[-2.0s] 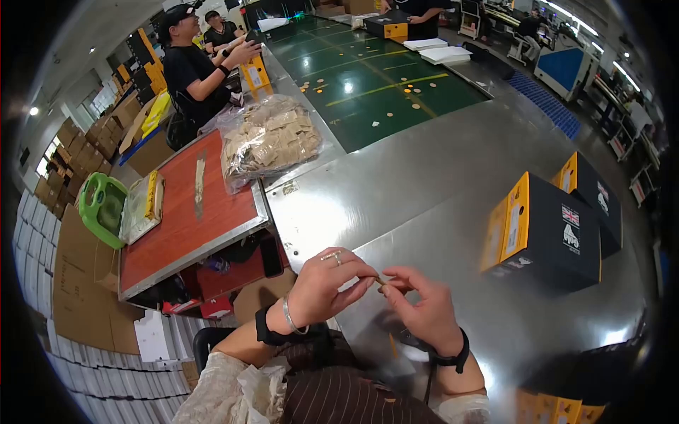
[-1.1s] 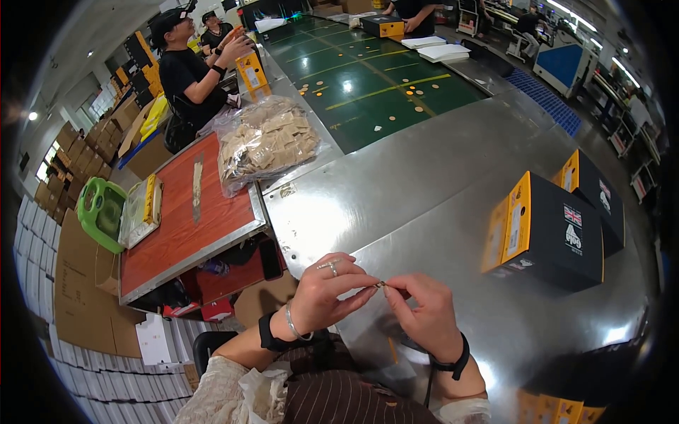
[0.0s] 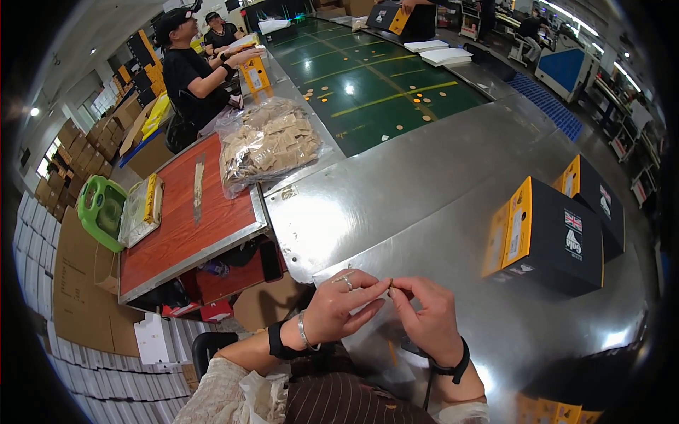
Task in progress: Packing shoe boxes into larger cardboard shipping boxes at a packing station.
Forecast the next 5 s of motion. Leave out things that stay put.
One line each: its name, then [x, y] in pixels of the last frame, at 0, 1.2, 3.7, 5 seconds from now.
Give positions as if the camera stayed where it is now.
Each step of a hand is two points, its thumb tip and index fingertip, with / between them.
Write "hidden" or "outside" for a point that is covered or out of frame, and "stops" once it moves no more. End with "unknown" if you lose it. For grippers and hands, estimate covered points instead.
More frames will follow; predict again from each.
left hand: [376, 304]/[392, 282] [375, 298]/[382, 288] [374, 302]/[380, 288] [372, 302]/[377, 287]

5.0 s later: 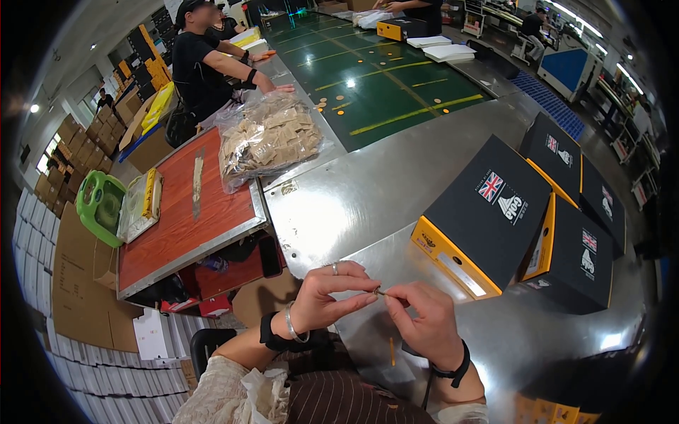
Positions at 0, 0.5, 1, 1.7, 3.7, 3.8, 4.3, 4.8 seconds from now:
small brown paper scrap: [380, 293] [381, 294] [380, 292] [379, 294] [301, 281] [314, 281] [314, 274] hidden
black and yellow Gola shoe box: [571, 254] [571, 254] [571, 254] [571, 254] [571, 254] [581, 256] [576, 273] [578, 270]
left hand: [372, 300]/[377, 285] [375, 303]/[379, 293] [378, 309]/[378, 285] [376, 307]/[381, 280] [314, 284]/[315, 282] [318, 282]/[322, 282] [315, 275]/[319, 276] [311, 273]/[314, 271]
right hand: [389, 300]/[394, 295] [388, 300]/[393, 296] [390, 302]/[394, 297] [388, 302]/[393, 297] [512, 263]/[513, 260] [557, 248]/[567, 239] [556, 309]/[571, 279] [559, 272]/[572, 259]

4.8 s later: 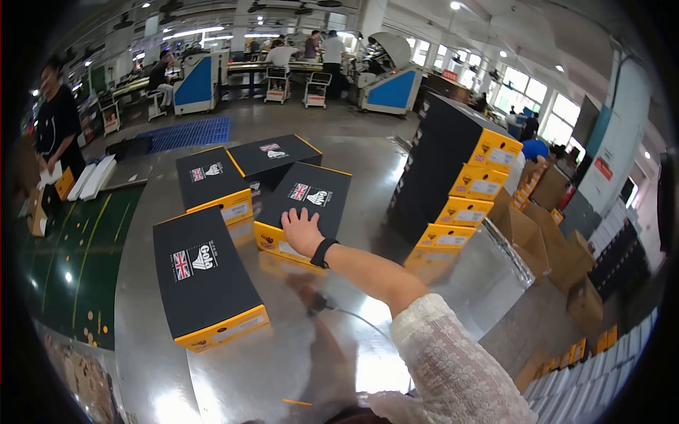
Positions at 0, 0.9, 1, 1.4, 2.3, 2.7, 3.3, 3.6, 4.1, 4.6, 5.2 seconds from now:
small brown paper scrap: hidden hidden hidden hidden hidden outside [247, 417] [245, 415] [248, 402] [246, 407] [256, 405]
black and yellow Gola shoe box: [303, 210] [363, 267] [360, 267] [407, 171] [478, 104] stops
black and yellow Gola shoe box: [207, 278] [207, 278] [207, 278] [207, 278] [207, 278] [207, 278] [205, 273] [221, 275] [290, 270] [290, 265] [292, 263]
left hand: outside [222, 420]/[221, 419] [224, 422]/[223, 422] outside [240, 416]/[235, 415] outside [248, 422]/[244, 418] [247, 419]/[243, 415] [249, 406]/[247, 403] [248, 411]/[246, 408] [256, 409]/[254, 406]
right hand: [293, 230]/[290, 213] [409, 292]/[402, 300] [398, 301]/[390, 304] [434, 240]/[421, 234] [477, 174]/[478, 187] [291, 284]/[285, 275] [232, 316]/[207, 303] [276, 304]/[251, 295] [355, 275]/[349, 262] [350, 281]/[343, 272] [345, 289]/[339, 285]

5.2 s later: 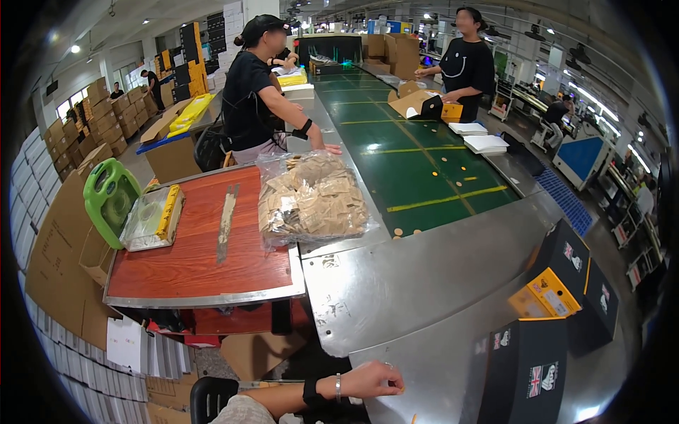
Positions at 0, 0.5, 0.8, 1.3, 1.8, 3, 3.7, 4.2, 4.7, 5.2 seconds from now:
small brown paper scrap: [402, 391] [401, 393] [398, 391] [395, 394] hidden hidden hidden hidden [382, 382] [373, 375]
black and yellow Gola shoe box: [526, 373] [525, 375] [525, 372] [516, 370] [567, 358] hidden hidden hidden hidden hidden
black and yellow Gola shoe box: [559, 267] [559, 267] [559, 267] [559, 267] [559, 267] [559, 267] [559, 272] [562, 275] [563, 277] [556, 290]
left hand: [399, 392]/[399, 388] [399, 395]/[397, 390] [397, 394]/[394, 390] [394, 397]/[393, 392] [376, 387]/[376, 382] [399, 402]/[399, 396] [377, 379]/[376, 375] [386, 389]/[384, 385] [380, 384]/[377, 381] [370, 375]/[370, 372]
right hand: outside/[512, 418] [515, 423]/[512, 419] outside outside outside/[541, 419] unknown

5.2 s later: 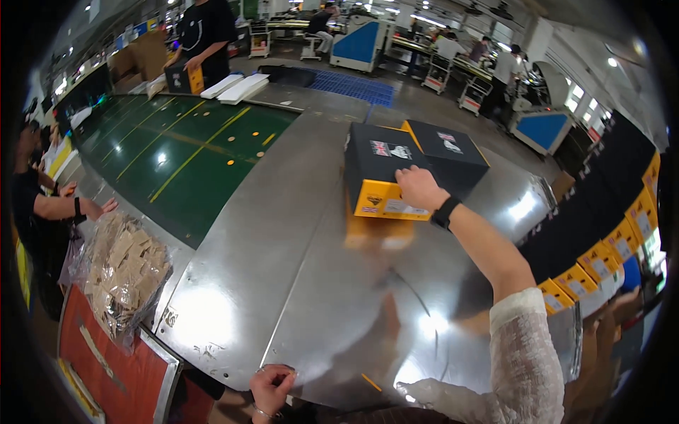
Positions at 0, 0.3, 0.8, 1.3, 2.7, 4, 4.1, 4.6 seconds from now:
black and yellow Gola shoe box: [386, 170] [406, 194] [432, 264] [452, 284] hidden hidden hidden hidden
black and yellow Gola shoe box: [450, 152] [450, 152] [450, 152] [450, 152] [450, 152] [440, 156] stops
left hand: [293, 375]/[289, 373] [286, 370]/[281, 370] [273, 367]/[270, 365] [273, 358]/[270, 359] [281, 364]/[274, 364] [298, 371]/[294, 371] [298, 370]/[293, 369] [297, 365]/[292, 366]
right hand: [407, 188]/[404, 182] [422, 195]/[419, 185] [478, 301]/[474, 284] [488, 323]/[478, 327] unknown

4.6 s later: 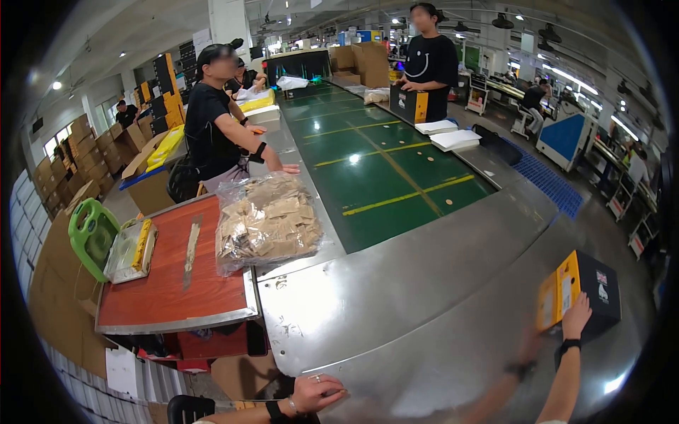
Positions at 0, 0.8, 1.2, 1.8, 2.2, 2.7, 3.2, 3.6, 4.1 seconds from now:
black and yellow Gola shoe box: [586, 294] [522, 399] outside stops
right hand: [575, 311]/[583, 295] outside outside outside unknown

